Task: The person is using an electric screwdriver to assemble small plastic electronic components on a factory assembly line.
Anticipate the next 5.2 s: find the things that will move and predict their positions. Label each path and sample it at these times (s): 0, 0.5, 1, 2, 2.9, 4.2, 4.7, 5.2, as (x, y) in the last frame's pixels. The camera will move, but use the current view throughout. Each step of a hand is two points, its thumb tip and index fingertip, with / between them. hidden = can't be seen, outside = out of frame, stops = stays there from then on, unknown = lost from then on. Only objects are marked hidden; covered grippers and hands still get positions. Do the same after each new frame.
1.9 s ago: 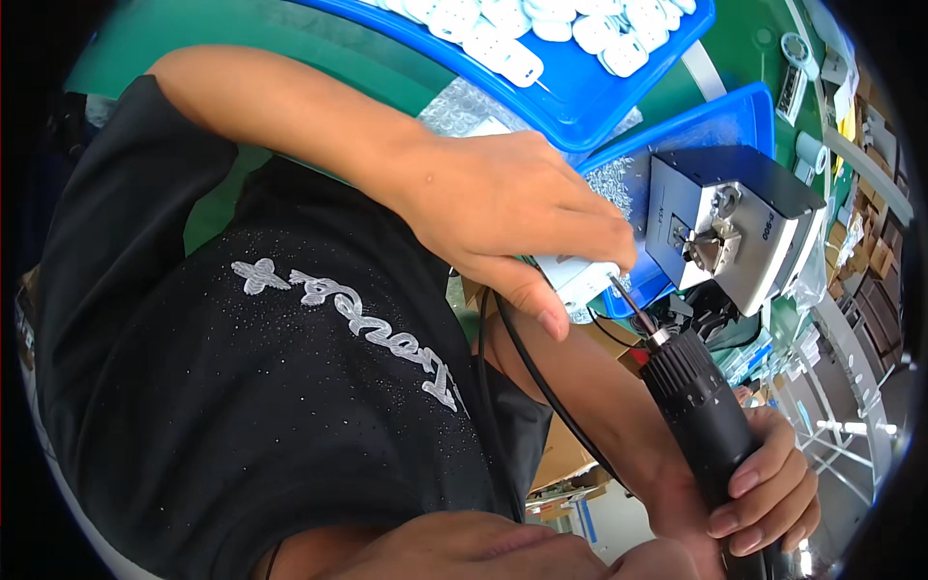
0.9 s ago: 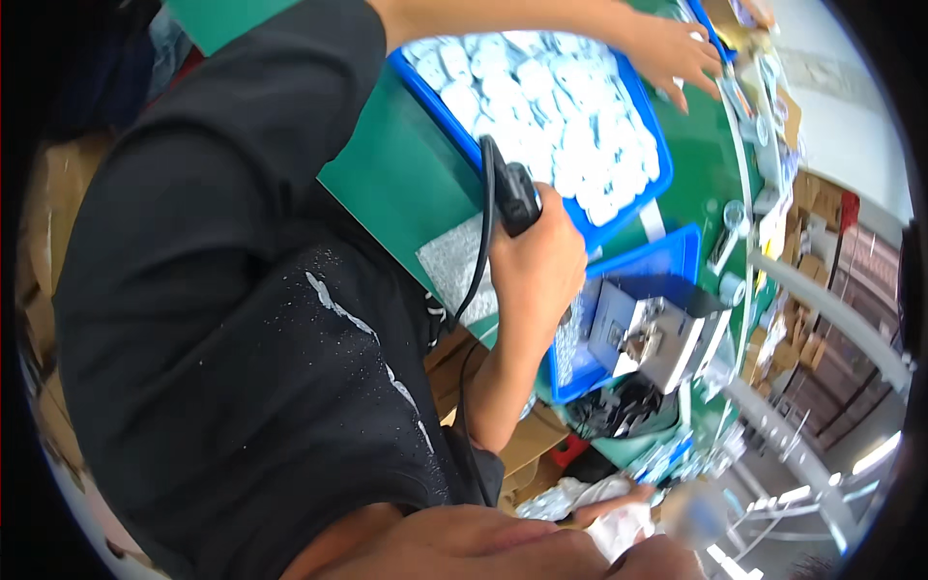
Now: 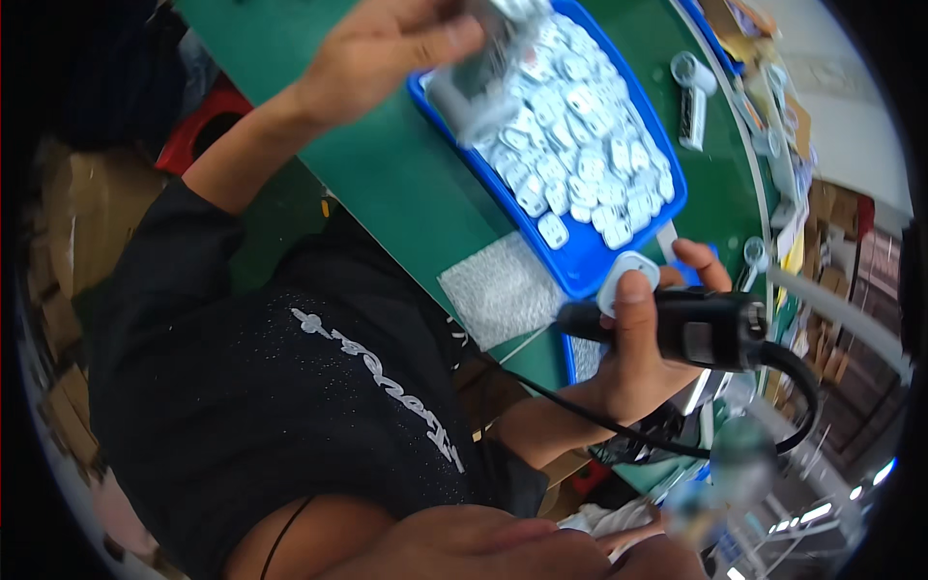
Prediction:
black electric screwdriver: (682, 325) (635, 371) (623, 373) (674, 456) (685, 448) (691, 461) (711, 461) (721, 440)
pale blue handheld fan: (486, 65) (575, 344) (577, 340) (575, 349) (577, 349) stops
small pale blue end cap: (628, 278) (602, 349) (590, 354) (595, 361) stops
left hand: (493, 19)/(528, 3) (574, 378)/(600, 347) (565, 381)/(618, 341) (568, 388)/(612, 352) (571, 389)/(615, 355) stops
right hand: (621, 274)/(679, 249) (612, 362)/(628, 343) (624, 373)/(623, 356) (732, 578)/(771, 511) (730, 529)/(737, 453) (726, 577)/(755, 492) (765, 563)/(784, 477) (794, 515)/(800, 435)

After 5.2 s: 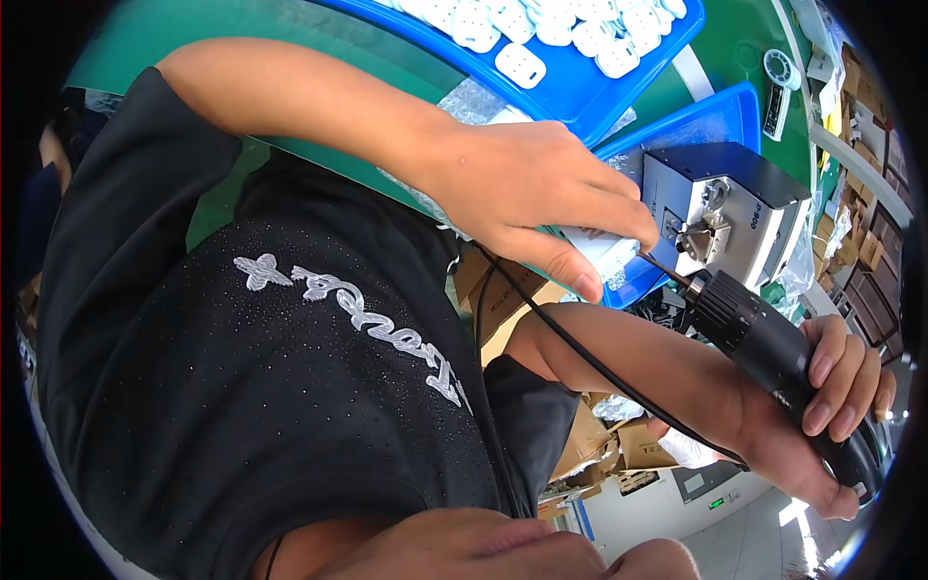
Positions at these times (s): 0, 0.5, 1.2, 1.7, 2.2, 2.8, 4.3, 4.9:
black electric screwdriver: (783, 374) (789, 368) (781, 366) (749, 392) (730, 425) (675, 66) (690, 358) (771, 334)
pale blue handheld fan: (584, 242) (583, 244) (583, 253) (587, 258) (581, 236) outside hidden hidden
pale blue handheld fan: hidden hidden hidden hidden hidden hidden (639, 257) (560, 250)
small pale blue end cap: hidden hidden hidden hidden hidden hidden (656, 287) (574, 254)
left hand: (577, 301)/(640, 245) (578, 303)/(643, 246) (576, 308)/(640, 248) (579, 304)/(638, 252) (570, 300)/(635, 247) outside (627, 334)/(676, 259) (598, 216)/(574, 230)

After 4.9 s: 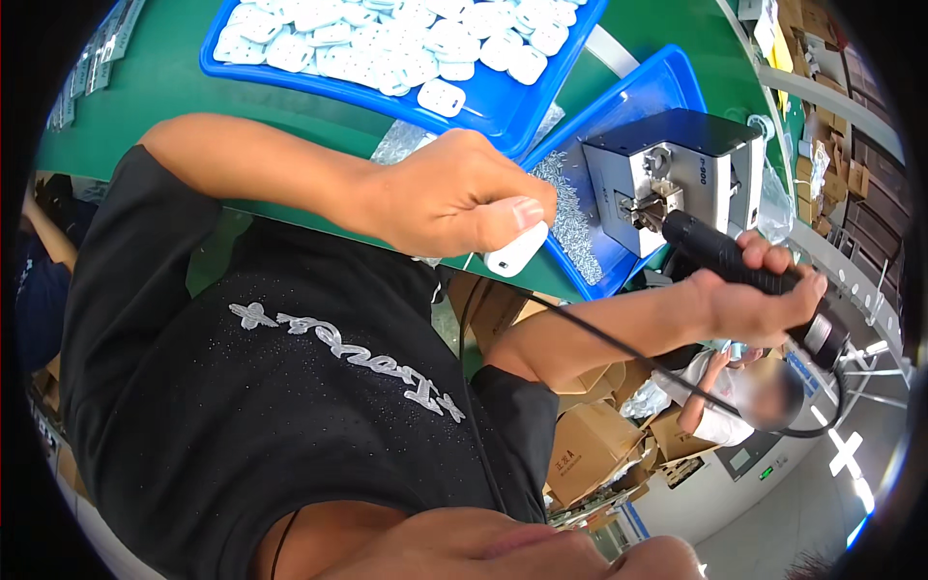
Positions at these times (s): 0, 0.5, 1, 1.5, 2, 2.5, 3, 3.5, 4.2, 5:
black electric screwdriver: (750, 278) (695, 406) (671, 392) (742, 268) (703, 369) (697, 367) (694, 247) (501, 12) outside (639, 273)
pale blue handheld fan: (500, 249) (518, 255) (519, 227) (515, 260) (513, 263) (515, 272) (487, 85) hidden hidden hidden
pale blue handheld fan: hidden hidden hidden hidden hidden hidden hidden (130, 63) (99, 116) (507, 239)
small pale blue end cap: (518, 251) (539, 259) (539, 260) (539, 261) (538, 267) (537, 276) hidden hidden hidden hidden
left hand: (525, 210)/(517, 230) (535, 221)/(531, 231) (541, 239)/(523, 241) (543, 228)/(522, 232) (547, 227)/(521, 236) (549, 237)/(519, 240) (641, 33)/(625, 1) outside unknown
right hand: (822, 286)/(794, 261) (757, 562)/(785, 523) (766, 516)/(753, 509) (818, 283)/(796, 254) (788, 514)/(821, 452) (792, 516)/(828, 444) (669, 183)/(693, 159) (467, 53)/(531, 22) (460, 19)/(524, 7) (543, 301)/(615, 189)

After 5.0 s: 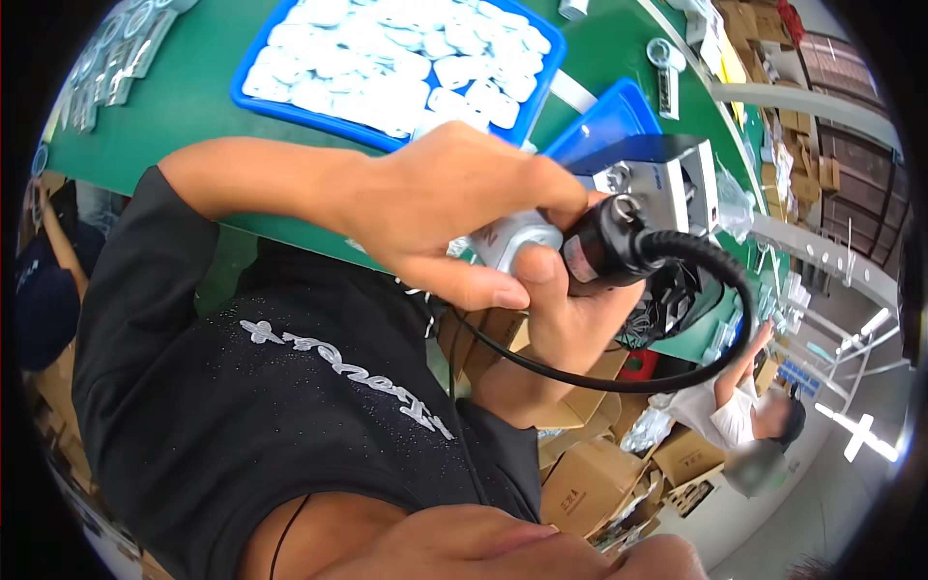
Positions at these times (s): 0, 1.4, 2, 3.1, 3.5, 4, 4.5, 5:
black electric screwdriver: (602, 244) (680, 345) (695, 252) (705, 355) (691, 322) (646, 367) (591, 308) (521, 126)
pale blue handheld fan: (496, 239) (520, 265) (514, 267) (522, 271) (526, 275) (455, 243) (456, 102) outside
small pale blue end cap: (531, 244) (537, 259) (537, 262) (541, 263) (541, 265) (502, 312) hidden hidden
left hand: (504, 299)/(576, 205) (511, 310)/(552, 239) (513, 313)/(552, 245) (514, 315)/(553, 243) (516, 317)/(554, 248) (481, 337)/(519, 276) outside outside
right hand: (528, 260)/(577, 192) (784, 434)/(764, 402) (794, 271)/(745, 240) (798, 449)/(786, 406) (801, 424)/(803, 338) (727, 429)/(722, 371) (570, 274)/(615, 262) (499, 157)/(537, 117)

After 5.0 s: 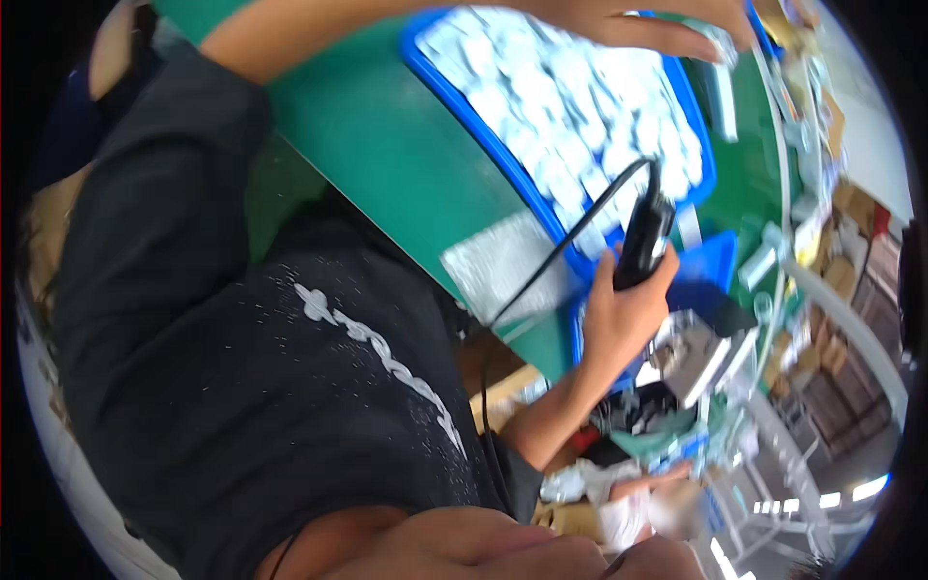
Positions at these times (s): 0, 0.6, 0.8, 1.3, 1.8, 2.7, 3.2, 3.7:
black electric screwdriver: (642, 244) (674, 315) (661, 365) (617, 383) (706, 433) (626, 482) (706, 427) (639, 502)
pale blue handheld fan: hidden outside (442, 78) (566, 357) (581, 360) stops
small pale blue end cap: hidden (629, 279) (605, 337) (576, 360) (580, 368) stops
left hand: (691, 65)/(723, 45) outside (404, 66)/(513, 27) (550, 388)/(575, 351) (548, 400)/(598, 364) (545, 414)/(596, 366) stops
right hand: (609, 256)/(658, 245) (626, 286)/(674, 277) (613, 357)/(670, 319) (581, 370)/(621, 351) (724, 493)/(742, 426) (691, 542)/(682, 520) (736, 505)/(747, 434) (666, 575)/(693, 561)

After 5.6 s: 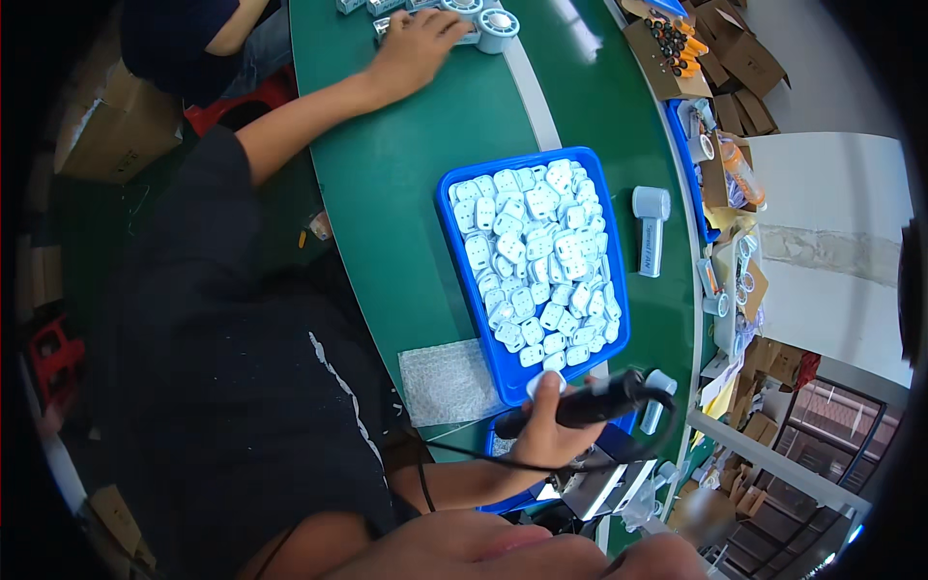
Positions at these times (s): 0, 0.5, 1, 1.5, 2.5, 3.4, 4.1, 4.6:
black electric screwdriver: (580, 407) (564, 430) (543, 495) (559, 542) (532, 554) (556, 576) (512, 570) (540, 566)
pale blue handheld fan: (457, 30) (439, 98) (511, 444) (483, 453) (487, 468) (482, 461) (485, 467) (482, 405)
small pale blue end cap: (545, 384) (533, 413) (501, 476) (492, 466) (497, 475) (497, 473) (498, 474) (480, 473)
left hand: (464, 51)/(483, 26) (471, 73)/(487, 23) (464, 487)/(533, 441) (467, 480)/(515, 458) (471, 493)/(513, 466) (474, 486)/(511, 467) (476, 490)/(514, 471) (476, 471)/(520, 451)
right hand: (550, 368)/(594, 369) (544, 414)/(578, 394) (519, 482)/(538, 461) outside/(596, 534) outside outside outside outside/(591, 576)

